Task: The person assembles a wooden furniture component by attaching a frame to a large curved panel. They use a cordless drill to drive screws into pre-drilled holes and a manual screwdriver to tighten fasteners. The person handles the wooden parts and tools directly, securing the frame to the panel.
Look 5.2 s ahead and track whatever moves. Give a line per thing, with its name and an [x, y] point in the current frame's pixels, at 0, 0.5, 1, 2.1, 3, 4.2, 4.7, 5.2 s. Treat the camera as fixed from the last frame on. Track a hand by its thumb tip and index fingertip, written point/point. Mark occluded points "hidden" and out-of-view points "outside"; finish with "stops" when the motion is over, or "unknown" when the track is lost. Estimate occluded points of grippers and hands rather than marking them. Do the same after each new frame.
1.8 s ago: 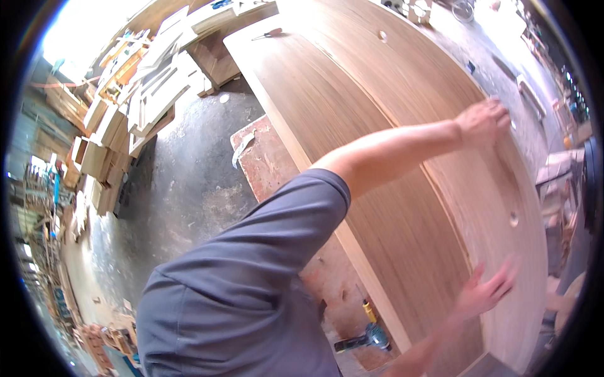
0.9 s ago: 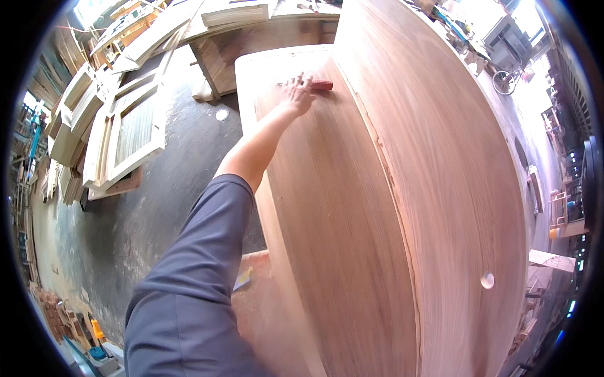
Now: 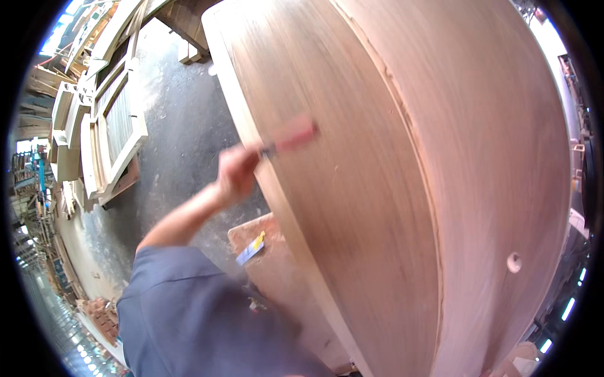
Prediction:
large wooden panel with round holes: [491, 217] [485, 265] [480, 262] [484, 251] [447, 292] [383, 329] [394, 323] [389, 375]
red-handled screwdriver: [278, 144] [301, 291] [295, 307] stops
teal cordless drill with long driver bit: [351, 376] [351, 376] [351, 376] [351, 376] [351, 376] [351, 376] [351, 376] outside
left hand: [260, 154]/[266, 145] [284, 286]/[294, 283] [405, 311]/[432, 326] [516, 230]/[557, 245] [477, 292]/[527, 339] [292, 227]/[326, 233] [301, 251]/[326, 248] [347, 365]/[356, 368]
right hand: [483, 374]/[490, 372] [491, 353]/[504, 351] [481, 362]/[486, 366] [469, 368]/outside outside [352, 365]/[361, 361] [335, 370]/[348, 374] outside

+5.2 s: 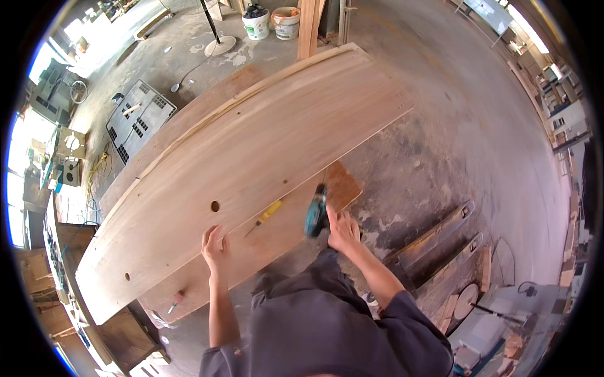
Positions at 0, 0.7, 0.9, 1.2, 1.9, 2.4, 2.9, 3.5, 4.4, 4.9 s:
teal cordless drill with long driver bit: [317, 213] [428, 155] [438, 100] [410, 38] [351, 20] [342, 18] [333, 23] [338, 29] [225, 30] [196, 66]
left hand: [224, 237]/[221, 226] [253, 200]/[251, 201] [257, 195]/[255, 198] [327, 95]/[324, 91] [332, 54]/[329, 54] [336, 54]/[333, 55] [335, 54]/[333, 56] [335, 60]/[332, 62] [250, 97]/[252, 105] [230, 115]/[233, 120]
right hand: [334, 232]/[333, 205] [424, 167]/[422, 143] [436, 112]/[427, 98] [414, 44]/[406, 41] [362, 21]/[354, 22] [354, 16]/[347, 19] [344, 14]/[335, 22] [338, 17]/[334, 26] [237, 25]/[231, 32] [205, 60]/[203, 66]

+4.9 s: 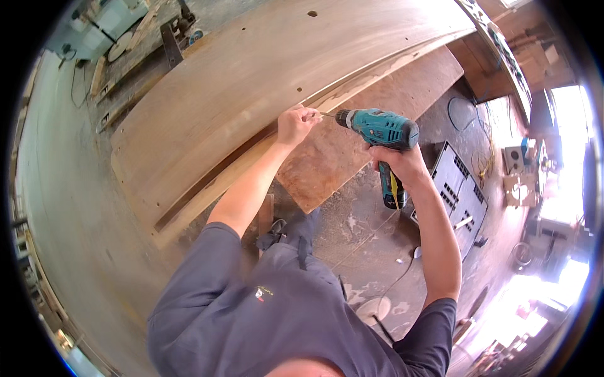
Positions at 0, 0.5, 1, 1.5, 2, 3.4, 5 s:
teal cordless drill with long driver bit: [383, 131] [375, 109] [358, 89] [335, 102] [452, 118] [465, 61] [502, 83]
handful of dark screws: hidden hidden hidden hidden [325, 154] hidden [437, 89]
left hand: [320, 119]/[315, 113] [320, 120]/[318, 117] [335, 118]/[332, 116] [301, 135]/[299, 134] [317, 144]/[319, 145] [422, 78]/[422, 74] [433, 83]/[435, 84]
right hand: [372, 152]/[371, 137] [376, 126]/[374, 119] [372, 103]/[356, 92] [362, 123]/[356, 123] [457, 133]/[448, 110] [473, 71]/[465, 64] [505, 93]/[498, 77]

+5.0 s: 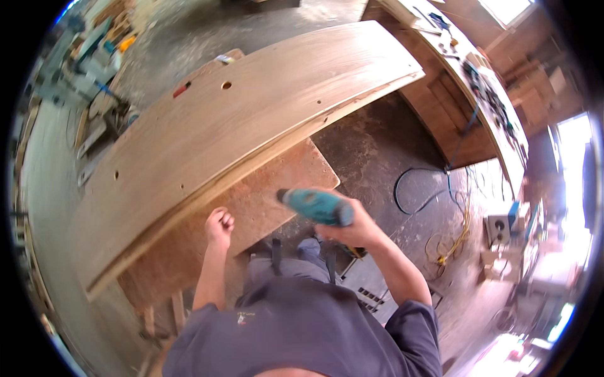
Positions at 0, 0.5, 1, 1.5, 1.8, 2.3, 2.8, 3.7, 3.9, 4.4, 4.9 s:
teal cordless drill with long driver bit: [318, 206] [387, 117] [375, 104] [338, 86] [336, 88] [432, 100] [457, 80] [448, 66] [430, 56] [429, 57] [485, 99]
handful of dark screws: [226, 219] hidden hidden hidden hidden [329, 139] hidden hidden hidden hidden [405, 83]
left hand: [223, 209]/[221, 213] [329, 126]/[324, 120] [329, 125]/[328, 121] [320, 129]/[318, 128] [316, 132]/[315, 133] [326, 135]/[331, 138] [413, 84]/[408, 80] [412, 83]/[411, 81] [410, 83]/[408, 79] [410, 83]/[409, 78] [404, 76]/[408, 78]
right hand: [320, 229]/[311, 194] [386, 134]/[380, 124] [378, 118]/[370, 111] [356, 103]/[351, 101] [355, 103]/[353, 101] [437, 113]/[426, 92] [457, 88]/[453, 82] [453, 72]/[443, 63] [443, 67]/[434, 64] [441, 68]/[434, 65] [482, 103]/[482, 98]

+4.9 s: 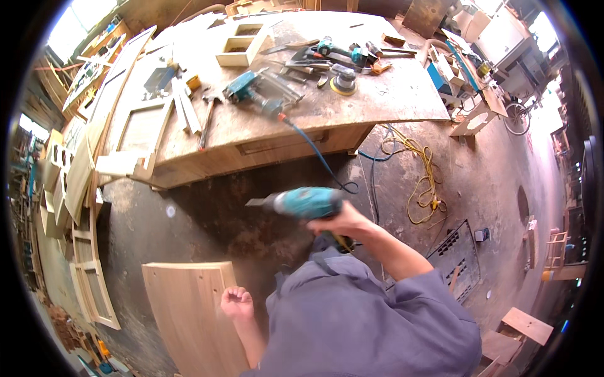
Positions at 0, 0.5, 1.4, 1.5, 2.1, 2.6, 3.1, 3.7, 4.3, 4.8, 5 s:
teal cordless drill with long driver bit: [307, 203] [388, 115] [390, 95] stops
handful of dark screws: [237, 298] [264, 265] [338, 117] [358, 128] [445, 186] [465, 225] [470, 184] [463, 104] hidden hidden hidden
left hand: [226, 286]/[230, 287] [255, 255]/[256, 250] [337, 116]/[340, 114] [364, 116]/[367, 113] [429, 154]/[430, 151] [437, 160]/[436, 156] [452, 136]/[451, 133] [432, 102]/[430, 100] [448, 88]/[445, 87] [394, 67]/[389, 66] [370, 61]/[367, 60]
right hand: [312, 227]/[303, 208] [396, 129]/[392, 108] [358, 125]/[348, 128] [365, 122]/[353, 121] [447, 178]/[443, 177] [469, 217]/[468, 219] [471, 179]/[468, 177] [465, 101]/[461, 100] [452, 75]/[447, 76] [439, 67]/[438, 69] [426, 54]/[421, 48]

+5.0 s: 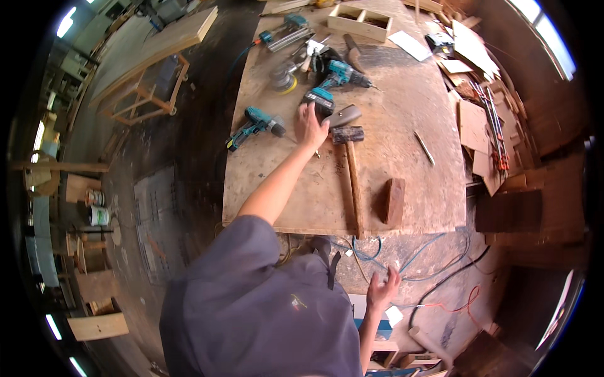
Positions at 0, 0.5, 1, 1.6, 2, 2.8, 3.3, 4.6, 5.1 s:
small metal drill bit: hidden hidden hidden hidden hidden [309, 69] [304, 68] hidden [147, 198]
left hand: [327, 123]/[313, 105] [324, 120]/[321, 113] [323, 117]/[316, 111] [304, 70]/[301, 66] [310, 85]/[315, 86] [308, 84]/[307, 83] [302, 76]/[298, 72] [194, 243]/[197, 244] [142, 193]/[145, 194]
right hand: [376, 274]/[389, 268] [377, 224]/[384, 209] [380, 222]/[382, 216] [384, 224]/[382, 220] [386, 222]/[384, 218] [387, 213]/[386, 213] [383, 230]/[385, 224] [209, 255]/[209, 250] [150, 199]/[152, 199]

